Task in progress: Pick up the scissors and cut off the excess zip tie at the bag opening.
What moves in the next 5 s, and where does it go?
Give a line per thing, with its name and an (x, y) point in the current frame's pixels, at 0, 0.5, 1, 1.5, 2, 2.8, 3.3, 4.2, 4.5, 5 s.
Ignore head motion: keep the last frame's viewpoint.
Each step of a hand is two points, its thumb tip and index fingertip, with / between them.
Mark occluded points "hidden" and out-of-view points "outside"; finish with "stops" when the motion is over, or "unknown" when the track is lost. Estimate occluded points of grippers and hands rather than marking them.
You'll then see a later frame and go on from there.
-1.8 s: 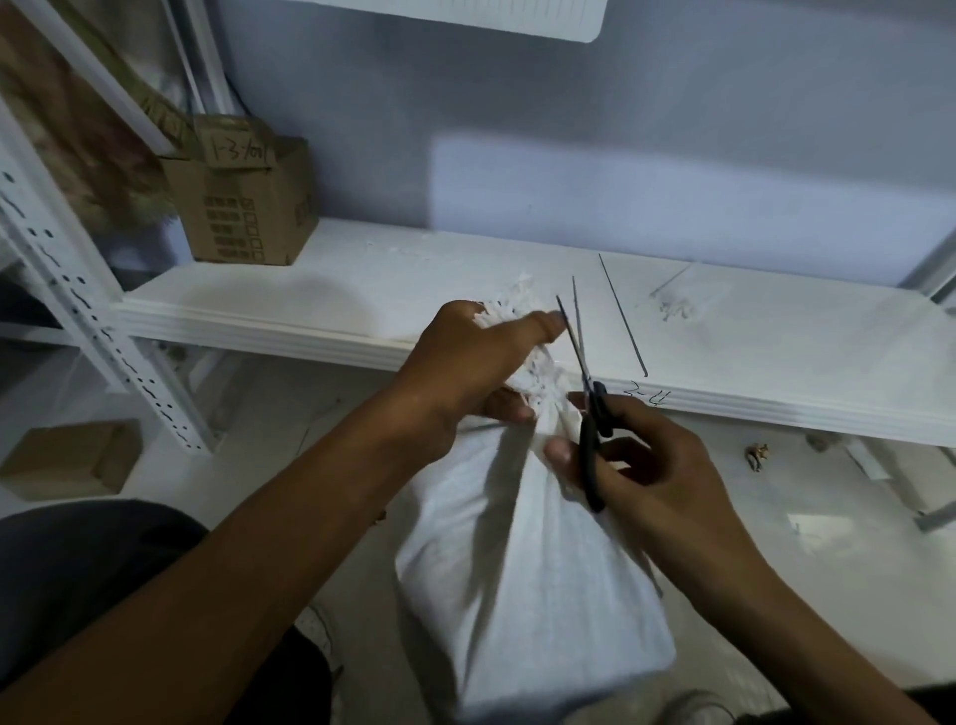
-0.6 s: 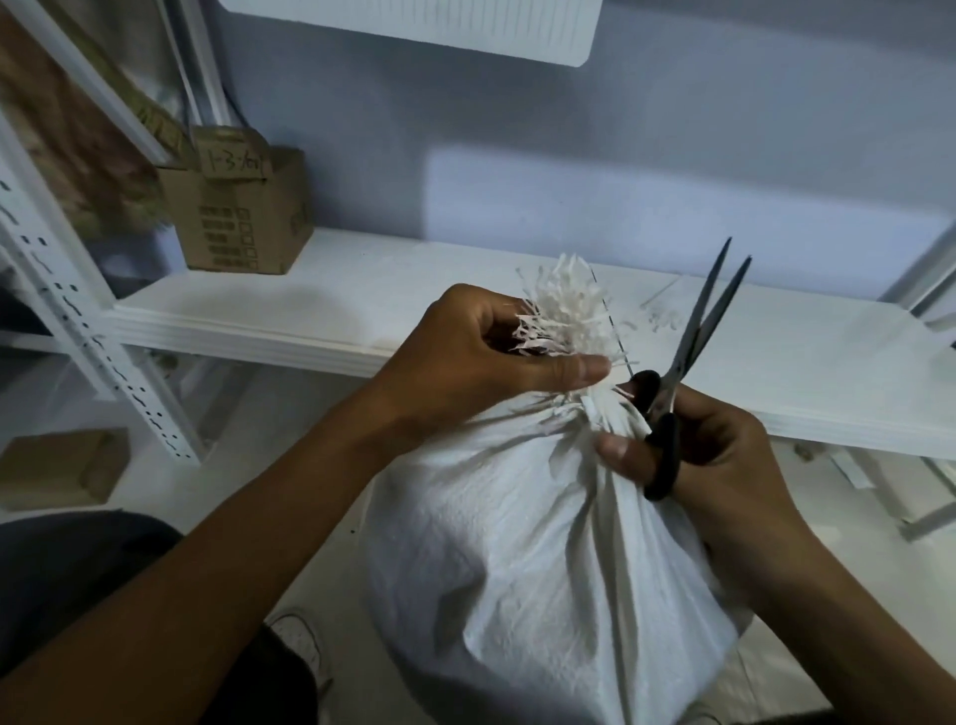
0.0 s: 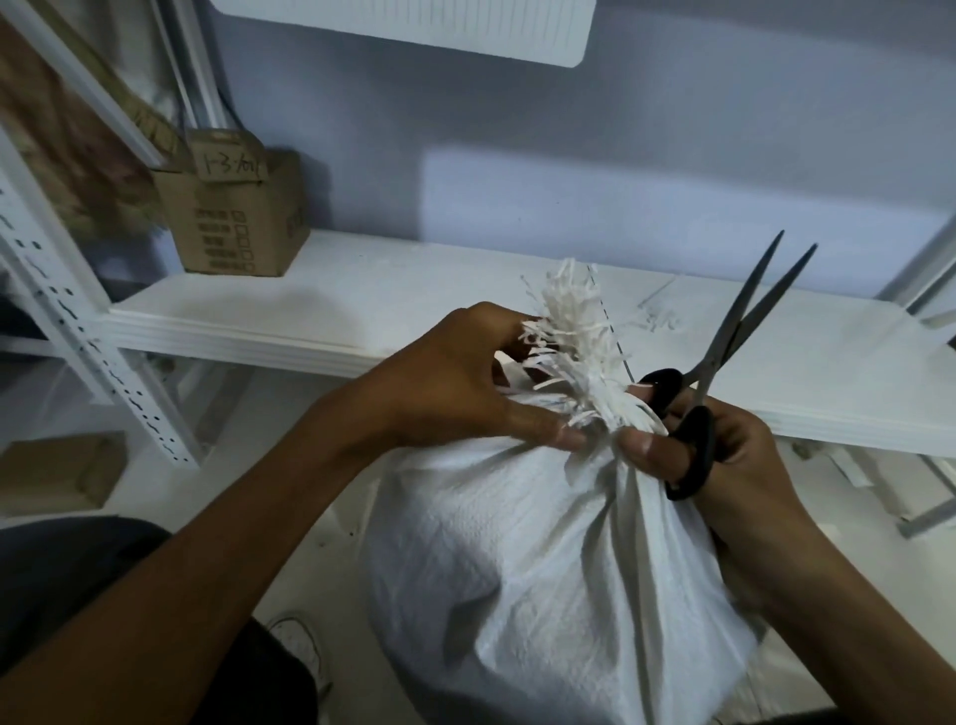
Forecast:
white woven bag: (553, 568) (548, 567) (522, 538) (537, 555) (532, 557) (497, 558) (469, 555) (474, 552) (499, 545) (530, 547)
black-handled scissors: (708, 369) (662, 375) (663, 391) (639, 394) (656, 395) (663, 463) (642, 462) (642, 436) (640, 418) (660, 416)
left hand: (588, 437)/(584, 388) (605, 374)/(594, 383) (574, 345)/(559, 386) (593, 359)/(575, 396) (593, 372)/(560, 428) (533, 413)/(528, 442) (516, 405)/(525, 391) (504, 404)/(530, 388) (504, 398)/(498, 405) (541, 395)/(558, 393)
right hand: (617, 457)/(613, 410) (603, 450)/(598, 425) (643, 438)/(648, 459) (612, 447)/(670, 484) (615, 438)/(654, 475) (636, 524)/(682, 516) (629, 484)/(664, 527) (633, 444)/(627, 507) (613, 443)/(634, 499) (655, 431)/(632, 492)

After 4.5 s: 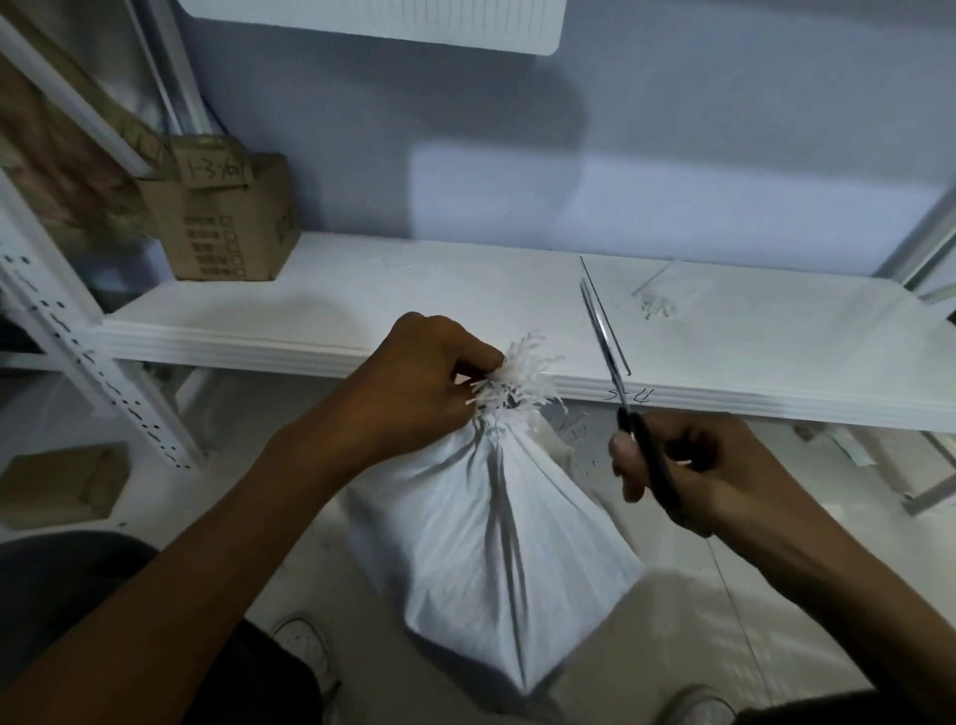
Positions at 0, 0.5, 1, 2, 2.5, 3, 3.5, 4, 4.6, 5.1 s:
white woven bag: (493, 538) (526, 539) (525, 555) (510, 548) (506, 543) (503, 578) (500, 587) (492, 589) (514, 577) (508, 586)
black-handled scissors: (626, 407) (651, 403) (603, 417) (602, 408) (611, 407) (586, 411) (595, 405) (602, 409) (619, 427) (648, 412)
left hand: (493, 392)/(488, 400) (529, 387)/(543, 385) (543, 373)/(544, 389) (546, 360)/(547, 359) (536, 366)/(516, 392) (542, 394)/(528, 401) (544, 400)/(530, 401) (532, 400)/(527, 402) (516, 437)/(498, 449) (490, 433)/(477, 446)
right hand: (598, 433)/(623, 488) (638, 418)/(622, 481) (560, 478)/(635, 503) (575, 451)/(576, 459) (563, 466)/(589, 417) (560, 469)/(625, 474) (558, 453)/(629, 497) (580, 456)/(637, 497) (591, 479)/(658, 487) (631, 454)/(680, 495)

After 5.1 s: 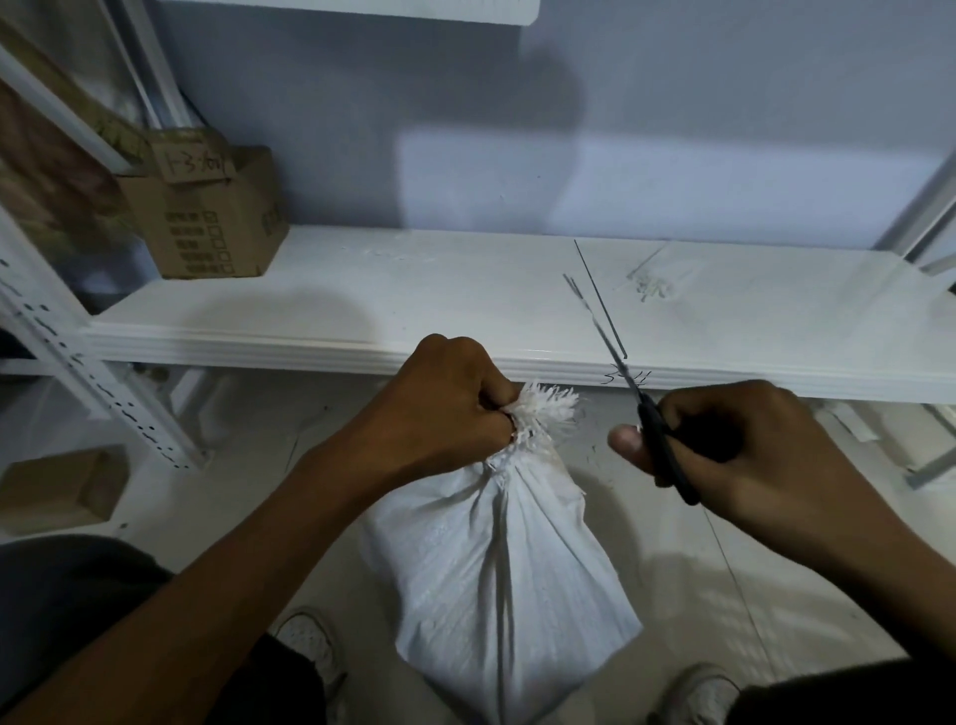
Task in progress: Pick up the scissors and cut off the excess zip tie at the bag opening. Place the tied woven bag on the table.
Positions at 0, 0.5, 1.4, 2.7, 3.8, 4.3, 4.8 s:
white woven bag: (500, 576) (512, 524) (500, 494) (489, 495) (459, 443) (366, 244) (350, 214)
black-handled scissors: (636, 392) (678, 360) (584, 396) (598, 326) stops
left hand: (481, 422)/(469, 435) (493, 408)/(469, 430) (477, 370)/(470, 367) (443, 475)/(407, 473) (406, 429)/(339, 384) (349, 289)/(242, 179) (320, 212)/(245, 173)
right hand: (622, 437)/(676, 477) (650, 378)/(643, 428) (610, 430)/(607, 428) (556, 488)/(580, 502) (531, 439)/(574, 406) (481, 215)/(532, 193) (428, 201)/(465, 205)

